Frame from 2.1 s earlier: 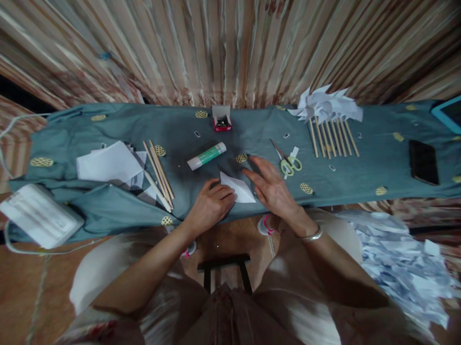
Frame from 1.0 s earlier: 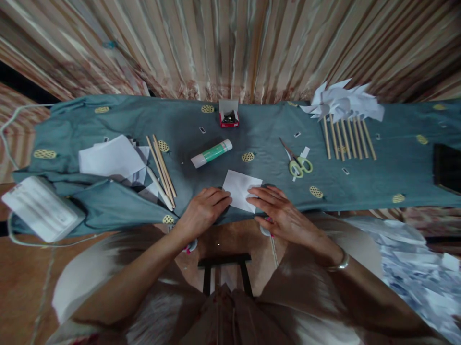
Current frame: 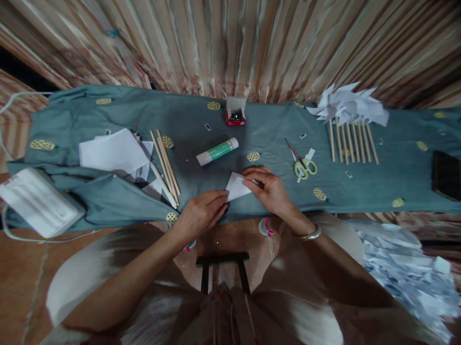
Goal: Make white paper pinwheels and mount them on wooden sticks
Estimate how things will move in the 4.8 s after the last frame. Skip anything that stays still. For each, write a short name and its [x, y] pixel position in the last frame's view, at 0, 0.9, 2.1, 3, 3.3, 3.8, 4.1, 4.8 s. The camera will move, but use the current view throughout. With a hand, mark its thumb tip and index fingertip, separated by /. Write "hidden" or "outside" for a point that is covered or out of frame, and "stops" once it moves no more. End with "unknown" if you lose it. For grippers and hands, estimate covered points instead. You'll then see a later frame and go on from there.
white paper square: [238, 187] [236, 184] [239, 183] [240, 186] [238, 187] [243, 180] [245, 183] [236, 173]
left hand: [227, 206]/[229, 200] [232, 217]/[246, 202] [231, 217]/[244, 201] [213, 233]/[225, 213] [215, 232]/[224, 210] [237, 180]/[232, 176] [245, 185]/[233, 193] [230, 174]/[226, 178]
right hand: [243, 181]/[241, 183] [240, 175]/[238, 179] [238, 184]/[243, 167] [267, 177]/[262, 165] [248, 192]/[246, 183] [258, 187]/[253, 188] [270, 180]/[259, 174] [301, 169]/[300, 163]

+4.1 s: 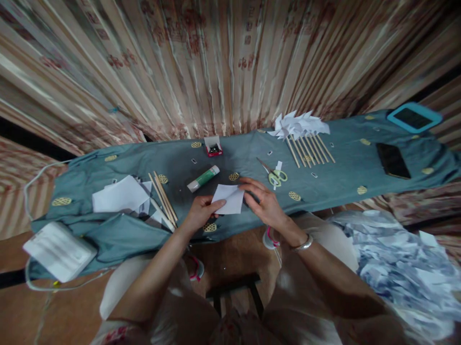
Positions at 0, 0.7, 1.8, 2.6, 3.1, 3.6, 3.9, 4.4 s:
white paper square: [228, 199] [221, 193] [226, 186] [199, 168] stops
green-handled scissors: [272, 172] [269, 173] [249, 173] [230, 183] [219, 200] stops
left hand: [228, 201]/[221, 210] [216, 195]/[214, 199] [223, 186]/[220, 190] [193, 169]/[195, 172] stops
right hand: [247, 193]/[238, 190] [276, 179]/[274, 175] [236, 178]/[240, 175] [223, 190]/[223, 189] [214, 211]/[214, 207] stops

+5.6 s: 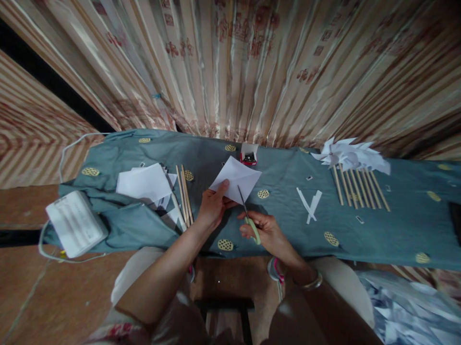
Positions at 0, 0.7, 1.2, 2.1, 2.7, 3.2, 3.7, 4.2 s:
white paper square: [236, 180] [237, 182] [237, 181] [238, 182] [228, 171] [249, 197] [259, 196] [254, 194]
green-handled scissors: [246, 214] [247, 214] [248, 215] [248, 215] [255, 216] [290, 198] [285, 199] [278, 200]
left hand: [234, 179]/[231, 185] [235, 181]/[232, 185] [234, 181]/[232, 185] [235, 181]/[232, 186] [226, 173]/[225, 177] [246, 193]/[243, 196] [256, 197]/[257, 194] [257, 207]/[251, 204]
right hand: [237, 228]/[238, 220] [238, 228]/[238, 220] [238, 228]/[238, 221] [236, 229]/[240, 222] [247, 229]/[245, 223] [273, 206]/[274, 197] [265, 206]/[272, 199] [260, 207]/[266, 199]

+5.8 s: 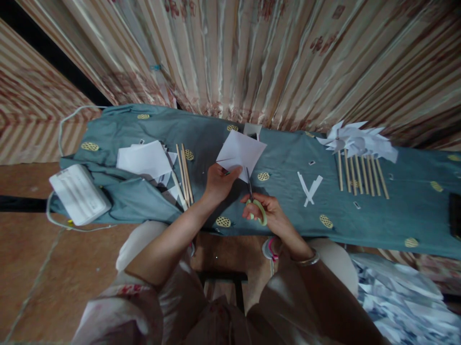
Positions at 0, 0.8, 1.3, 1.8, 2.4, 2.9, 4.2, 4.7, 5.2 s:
white paper square: [241, 154] [241, 155] [243, 156] [244, 157] [248, 159] [247, 160] [241, 152] [230, 146] [267, 183]
green-handled scissors: [251, 196] [251, 196] [251, 195] [251, 196] [253, 195] [253, 196] [250, 196] [271, 192] [303, 175]
left hand: [240, 168]/[239, 172] [241, 167]/[238, 173] [242, 170]/[240, 175] [243, 171]/[239, 177] [244, 173]/[238, 180] [245, 173]/[238, 179] [241, 167]/[237, 166] [238, 159]/[235, 157] [259, 185]/[256, 188]
right hand: [244, 205]/[243, 206] [242, 206]/[242, 204] [241, 206]/[242, 203] [240, 207]/[242, 202] [241, 205]/[244, 202] [241, 206]/[244, 202] [239, 210]/[242, 204] [259, 200]/[259, 194] [285, 179]/[281, 169]

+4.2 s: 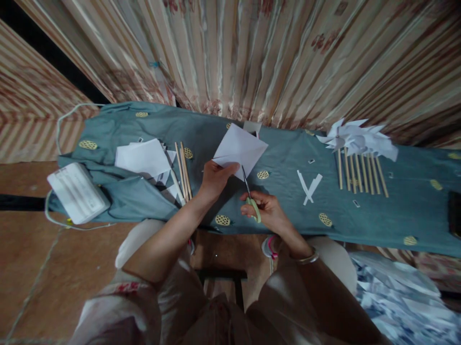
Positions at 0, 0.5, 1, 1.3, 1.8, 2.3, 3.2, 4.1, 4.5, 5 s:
white paper square: [241, 150] [229, 144] [266, 182] [267, 184] [271, 182] [276, 180] [257, 169] [243, 154] stops
green-handled scissors: [249, 195] [270, 190] [303, 174] [299, 175] [306, 173] [312, 171] [291, 175] [259, 200] stops
left hand: [240, 166]/[236, 165] [237, 158]/[234, 156] [259, 184]/[256, 186] [261, 189]/[256, 192] [255, 187]/[249, 195] [250, 185]/[250, 189] [250, 165]/[252, 166] [233, 151]/[241, 153] stops
right hand: [238, 209]/[241, 202] [258, 198]/[258, 193] [284, 177]/[280, 168] [278, 177]/[282, 171] [283, 176]/[289, 171] [289, 176]/[294, 171] [277, 174]/[276, 176] [252, 211]/[248, 209] [251, 209]/[249, 209] [249, 208]/[247, 208]

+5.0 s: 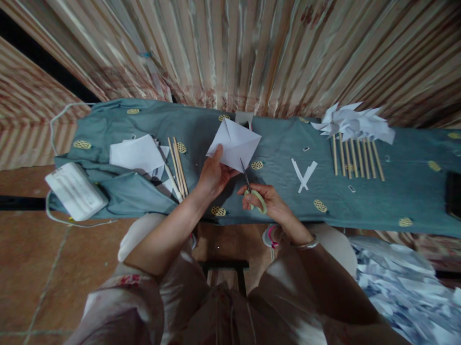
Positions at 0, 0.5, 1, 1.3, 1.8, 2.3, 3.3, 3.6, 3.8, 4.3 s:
green-handled scissors: [249, 188] [249, 188] [250, 187] [250, 187] [250, 186] [250, 186] [250, 186] [250, 186] [249, 187] [265, 185]
left hand: [222, 145]/[231, 146] [222, 144]/[230, 145] [226, 147]/[232, 148] [226, 147]/[232, 146] [228, 149]/[235, 150] [228, 148]/[234, 151] [229, 148]/[235, 151] [229, 148]/[234, 149] [225, 147]/[230, 146] [218, 141]/[222, 142]
right hand: [241, 196]/[240, 197] [238, 200]/[241, 197] [239, 197]/[241, 197] [238, 198]/[241, 197] [239, 196]/[241, 196] [238, 196]/[242, 197] [239, 196]/[243, 198] [239, 195]/[242, 198] [240, 196]/[242, 199] [257, 192]/[254, 192]

